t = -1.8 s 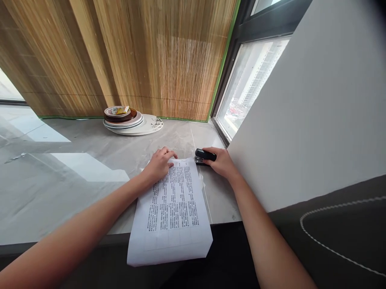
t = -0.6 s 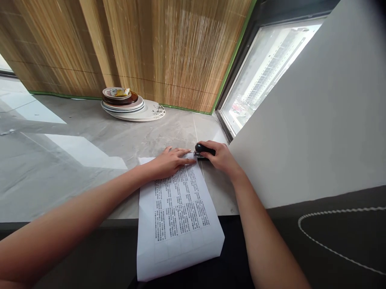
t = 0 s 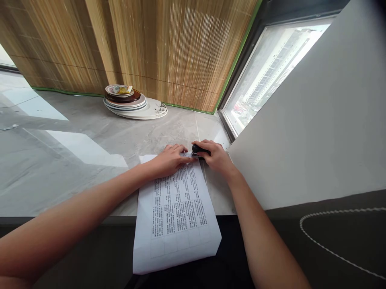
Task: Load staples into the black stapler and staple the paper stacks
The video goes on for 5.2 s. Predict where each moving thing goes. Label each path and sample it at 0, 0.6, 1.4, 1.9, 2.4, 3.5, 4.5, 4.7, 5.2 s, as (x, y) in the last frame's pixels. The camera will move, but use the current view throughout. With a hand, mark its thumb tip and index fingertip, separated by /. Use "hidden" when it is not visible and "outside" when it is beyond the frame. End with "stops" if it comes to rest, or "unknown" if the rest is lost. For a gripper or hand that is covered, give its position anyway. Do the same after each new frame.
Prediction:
black stapler: (200, 150) (202, 150) (201, 150) (200, 150) (198, 151) (193, 153) (166, 162) (183, 159) (185, 161)
printed paper stack: (176, 210) (174, 209) (173, 209) (174, 210) (174, 210) (174, 209) (176, 193) stops
left hand: (183, 161)/(196, 162) (185, 162)/(196, 163) (187, 162)/(196, 164) (186, 163)/(196, 164) (186, 163)/(196, 164) (187, 162)/(196, 163) (155, 126)/(156, 124) (154, 128)/(156, 125) (133, 115)/(128, 124)
right hand: (199, 152)/(189, 145) (200, 152)/(190, 145) (200, 151)/(190, 144) (198, 152)/(188, 145) (198, 152)/(187, 148) (196, 154)/(187, 152) (167, 173)/(167, 159) (179, 167)/(181, 157) (185, 147)/(188, 139)

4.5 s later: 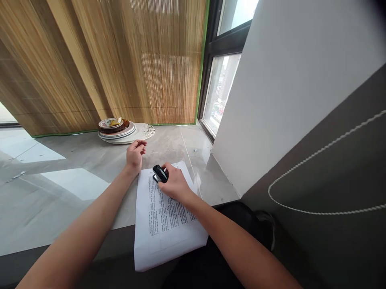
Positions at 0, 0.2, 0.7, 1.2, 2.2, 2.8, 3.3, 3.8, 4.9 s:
black stapler: (160, 174) (175, 168) (178, 170) (178, 170) (163, 167) (165, 171) (169, 173) (170, 173) (163, 171)
left hand: (146, 147)/(147, 144) (145, 148)/(147, 146) (127, 142)/(123, 150) (75, 142)/(85, 155) (156, 160)/(159, 162) (152, 167)/(156, 163) (150, 166)/(156, 162) (147, 166)/(152, 163) (126, 158)/(141, 155)
right hand: (162, 183)/(160, 171) (172, 176)/(172, 167) (176, 158)/(178, 151) (136, 160)/(138, 151) (165, 169)/(163, 163) (167, 170)/(161, 163) (182, 164)/(177, 161) (177, 161)/(176, 163) (168, 169)/(158, 166)

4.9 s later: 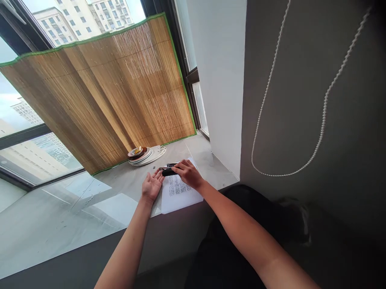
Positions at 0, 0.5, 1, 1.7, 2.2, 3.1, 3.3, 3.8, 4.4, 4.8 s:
black stapler: (171, 169) (170, 170) (178, 167) (178, 174) (178, 174) (178, 174) (171, 175) stops
small strip of staples: (154, 168) (154, 168) (154, 168) (154, 168) hidden hidden (155, 174) (163, 177) (167, 178) (167, 178)
small strip of staples: hidden (157, 182) (153, 180) (172, 166) (186, 154) (195, 155) stops
left hand: (149, 172)/(159, 167) (158, 175)/(161, 169) (154, 172)/(155, 167) (165, 184)/(173, 176) (145, 174)/(156, 169) (151, 173)/(155, 171) (158, 173)/(159, 172) (165, 176)/(167, 174) (168, 179)/(168, 178) (168, 178)/(169, 178)
right hand: (178, 171)/(170, 170) (178, 171)/(170, 173) (181, 170)/(179, 165) (162, 188)/(159, 185) (186, 156)/(183, 157) (196, 155)/(193, 155) (178, 172)/(177, 164) (179, 177)/(175, 171) stops

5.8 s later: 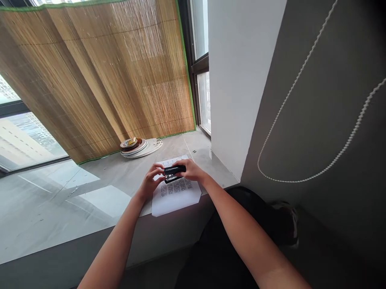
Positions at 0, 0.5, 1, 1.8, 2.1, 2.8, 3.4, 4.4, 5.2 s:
black stapler: (174, 173) (181, 164) (195, 152) (193, 153) (189, 153) (186, 155) (186, 156) (174, 156) (167, 166)
printed paper stack: (175, 189) (175, 189) (175, 189) (178, 195) (181, 194) (182, 195) (181, 194) stops
left hand: (167, 176)/(164, 176) (167, 172)/(164, 170) (179, 163)/(177, 160) (183, 169)/(190, 162) (185, 170)/(192, 163) (185, 171)/(192, 165) (185, 170)/(192, 164) (165, 152)/(170, 154) (135, 147)/(134, 155)
right hand: (176, 176)/(170, 169) (183, 167)/(178, 160) (197, 154)/(194, 149) (196, 157)/(191, 151) (194, 155)/(186, 149) (194, 155)/(184, 153) (195, 155)/(185, 154) (185, 159)/(179, 151) (172, 164)/(171, 159)

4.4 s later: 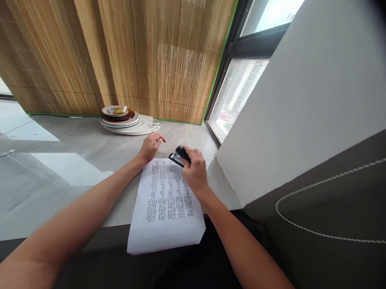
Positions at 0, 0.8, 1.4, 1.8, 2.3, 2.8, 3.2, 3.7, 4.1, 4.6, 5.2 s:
black stapler: (180, 157) (167, 168) (167, 168) (167, 168) (179, 164) (178, 169) (176, 168) (175, 169) (175, 169) (172, 166) (173, 154)
left hand: (162, 140)/(167, 144) (123, 121)/(119, 131) (96, 116)/(98, 132) (150, 139)/(142, 144) (165, 153)/(165, 157) (163, 154)/(165, 153) (158, 148)/(162, 150) (156, 144)/(156, 141) (155, 144)/(154, 140) (155, 140)/(154, 138) (160, 138)/(162, 151)
right hand: (187, 159)/(182, 147) (166, 156)/(165, 150) (163, 156)/(160, 149) (178, 152)/(175, 151) (178, 170)/(177, 163) (181, 167)/(177, 160) (187, 167)/(182, 163) (187, 174)/(180, 165) (185, 172)/(181, 164) (172, 171)/(169, 162) (174, 160)/(166, 159)

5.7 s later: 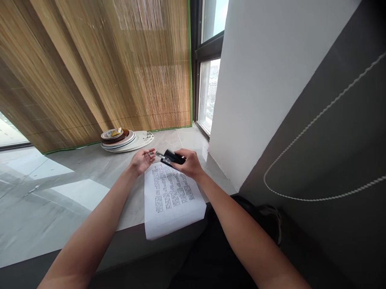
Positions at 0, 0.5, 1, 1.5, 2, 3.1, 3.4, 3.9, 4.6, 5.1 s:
black stapler: (173, 159) (175, 171) (175, 171) (175, 171) (172, 170) (179, 163) (179, 162) (182, 159) (177, 168) (192, 155)
small strip of staples: hidden (163, 154) (169, 153) (193, 152) (192, 150) (192, 150) (192, 150) (192, 150) (192, 150) hidden
small strip of staples: hidden hidden hidden hidden (147, 147) (169, 163) (170, 163) hidden hidden hidden
left hand: (151, 151)/(154, 149) (162, 153)/(162, 147) (157, 147)/(156, 148) (144, 159)/(145, 159) (149, 149)/(148, 148) (171, 164)/(173, 163) (172, 164)/(173, 164) (170, 164)/(172, 163) (173, 165)/(171, 162) (171, 163)/(171, 162)
right hand: (171, 162)/(170, 156) (169, 156)/(170, 149) (171, 154)/(169, 152) (193, 152)/(192, 150) (168, 174)/(167, 160) (180, 166)/(177, 160) (180, 166)/(177, 160) (182, 164)/(178, 156) (177, 171)/(171, 165) (191, 157)/(188, 150)

